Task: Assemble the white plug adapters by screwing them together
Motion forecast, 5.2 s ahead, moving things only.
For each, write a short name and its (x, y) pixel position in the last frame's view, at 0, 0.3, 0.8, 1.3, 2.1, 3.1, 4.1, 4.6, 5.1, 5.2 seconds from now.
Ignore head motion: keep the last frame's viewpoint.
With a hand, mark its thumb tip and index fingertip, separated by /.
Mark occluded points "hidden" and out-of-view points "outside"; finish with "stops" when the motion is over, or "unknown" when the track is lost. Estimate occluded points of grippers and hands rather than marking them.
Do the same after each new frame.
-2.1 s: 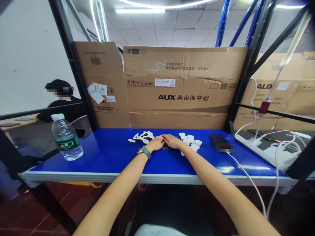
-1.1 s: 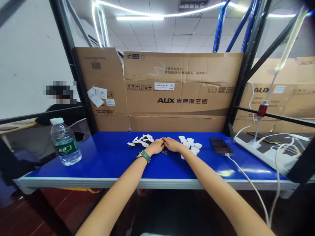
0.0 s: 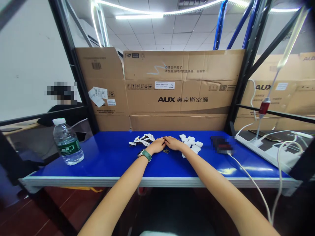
white plug face with prongs: hidden hidden hidden hidden hidden hidden (155, 138) (166, 137) stops
white adapter shell: hidden hidden hidden hidden hidden hidden (176, 131) (175, 127) (169, 131) (169, 131)
left hand: (166, 144)/(168, 141) (166, 143)/(168, 141) (166, 144)/(168, 140) (165, 144)/(167, 140) (166, 144)/(168, 140) (157, 135)/(160, 134) (158, 139)/(156, 136) (168, 139)/(168, 134) stops
right hand: (165, 142)/(162, 140) (165, 142)/(163, 140) (165, 141)/(162, 140) (165, 141)/(163, 140) (165, 141)/(163, 140) (178, 136)/(180, 135) (175, 132)/(175, 129) (177, 121)/(171, 128) (169, 132)/(168, 133) (170, 130)/(168, 134)

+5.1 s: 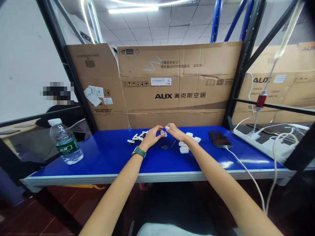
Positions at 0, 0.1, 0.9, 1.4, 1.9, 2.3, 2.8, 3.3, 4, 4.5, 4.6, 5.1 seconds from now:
white plug face with prongs: (163, 133) (164, 133) (163, 132) (161, 130) (162, 132) (165, 132) (163, 138) (163, 139) stops
white adapter shell: (167, 128) (167, 128) (164, 132) (163, 130) (164, 132) (166, 133) (163, 139) (163, 141) (165, 141) stops
small dark screw: hidden hidden hidden hidden hidden hidden hidden (166, 146) (165, 136) stops
left hand: (165, 135)/(164, 129) (165, 135)/(164, 130) (165, 134)/(163, 128) (163, 129)/(162, 127) (164, 130)/(160, 133) (164, 132)/(164, 131) (160, 135)/(162, 136) (159, 137)/(161, 140) (165, 143)/(165, 138) stops
right hand: (166, 129)/(166, 130) (167, 127)/(166, 130) (164, 134)/(164, 129) (163, 134)/(163, 130) (166, 133)/(162, 132) (168, 131)/(164, 131) (171, 134)/(170, 136) (169, 150)/(167, 147) (166, 136)/(165, 137) (165, 138)/(163, 139) stops

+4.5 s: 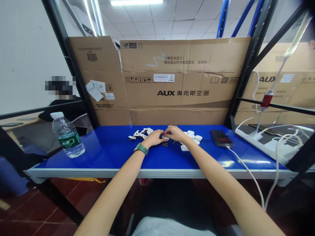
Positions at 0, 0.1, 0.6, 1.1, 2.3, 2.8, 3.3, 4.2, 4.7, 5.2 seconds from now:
small red-handled screwdriver: (174, 142) (174, 142) (174, 142) (176, 138) (169, 124) (168, 128) (168, 127) (168, 128) stops
right hand: (166, 135)/(164, 136) (166, 136)/(164, 136) (166, 136)/(164, 137) (177, 133)/(177, 133) (175, 120)/(174, 121) (169, 122)/(170, 123) (169, 123)/(169, 124) (169, 124)/(163, 120) stops

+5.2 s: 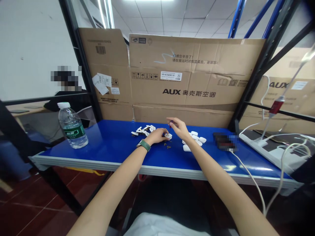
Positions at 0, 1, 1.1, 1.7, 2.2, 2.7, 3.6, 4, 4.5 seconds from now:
small red-handled screwdriver: (171, 127) (170, 127) (170, 126) (185, 130) hidden hidden hidden hidden hidden
white plug face with prongs: hidden hidden hidden hidden (152, 128) (154, 130) (166, 126) (168, 127) (170, 126)
white adapter shell: (185, 142) (185, 142) (185, 142) (185, 142) (186, 141) (181, 140) (176, 131) (174, 128) (172, 126)
left hand: (169, 140)/(168, 135) (169, 140)/(168, 134) (169, 139)/(168, 134) (163, 129)/(162, 127) (151, 129)/(149, 128) (156, 133)/(153, 130) (167, 131)/(166, 124) (168, 132)/(170, 124) (171, 131)/(171, 123)
right hand: (170, 123)/(166, 119) (170, 124)/(169, 122) (170, 124)/(169, 122) (185, 130)/(182, 130) (185, 142)/(182, 138) (179, 139)/(179, 139) (178, 135)/(174, 128) (174, 132)/(172, 125) (171, 131)/(171, 121)

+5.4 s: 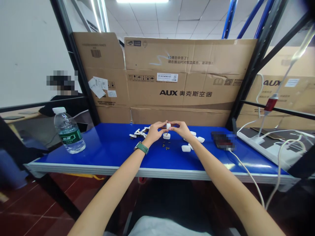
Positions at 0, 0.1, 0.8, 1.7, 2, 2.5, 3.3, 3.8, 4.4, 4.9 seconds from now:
white plug face with prongs: (167, 126) (167, 126) (170, 129) (167, 128) (164, 125) (171, 136) (173, 140) stops
white adapter shell: (169, 126) (169, 126) (170, 130) (167, 129) (165, 127) (172, 138) (173, 142) stops
small dark screw: hidden hidden hidden hidden (169, 143) (176, 129) (173, 138) (172, 138) hidden hidden
left hand: (168, 130)/(169, 122) (168, 130)/(168, 122) (171, 133)/(171, 123) (167, 128)/(165, 127) (163, 126)/(164, 121) (172, 141)/(171, 134) (172, 143)/(171, 140) stops
right hand: (168, 128)/(168, 125) (167, 128)/(167, 125) (171, 126)/(171, 126) (171, 130)/(173, 131) (170, 144)/(169, 143) (178, 129)/(176, 129) (174, 137)/(172, 137) (175, 138)/(172, 139) stops

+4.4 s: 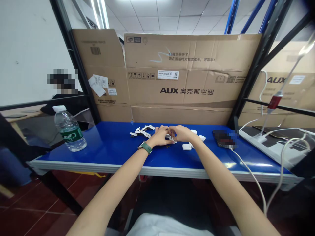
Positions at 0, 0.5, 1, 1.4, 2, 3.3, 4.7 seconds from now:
right hand: (175, 139)/(171, 135) (175, 139)/(171, 137) (174, 136)/(172, 137) (171, 129)/(170, 129) (174, 117)/(177, 123) (174, 117)/(176, 123) (170, 127)/(168, 124)

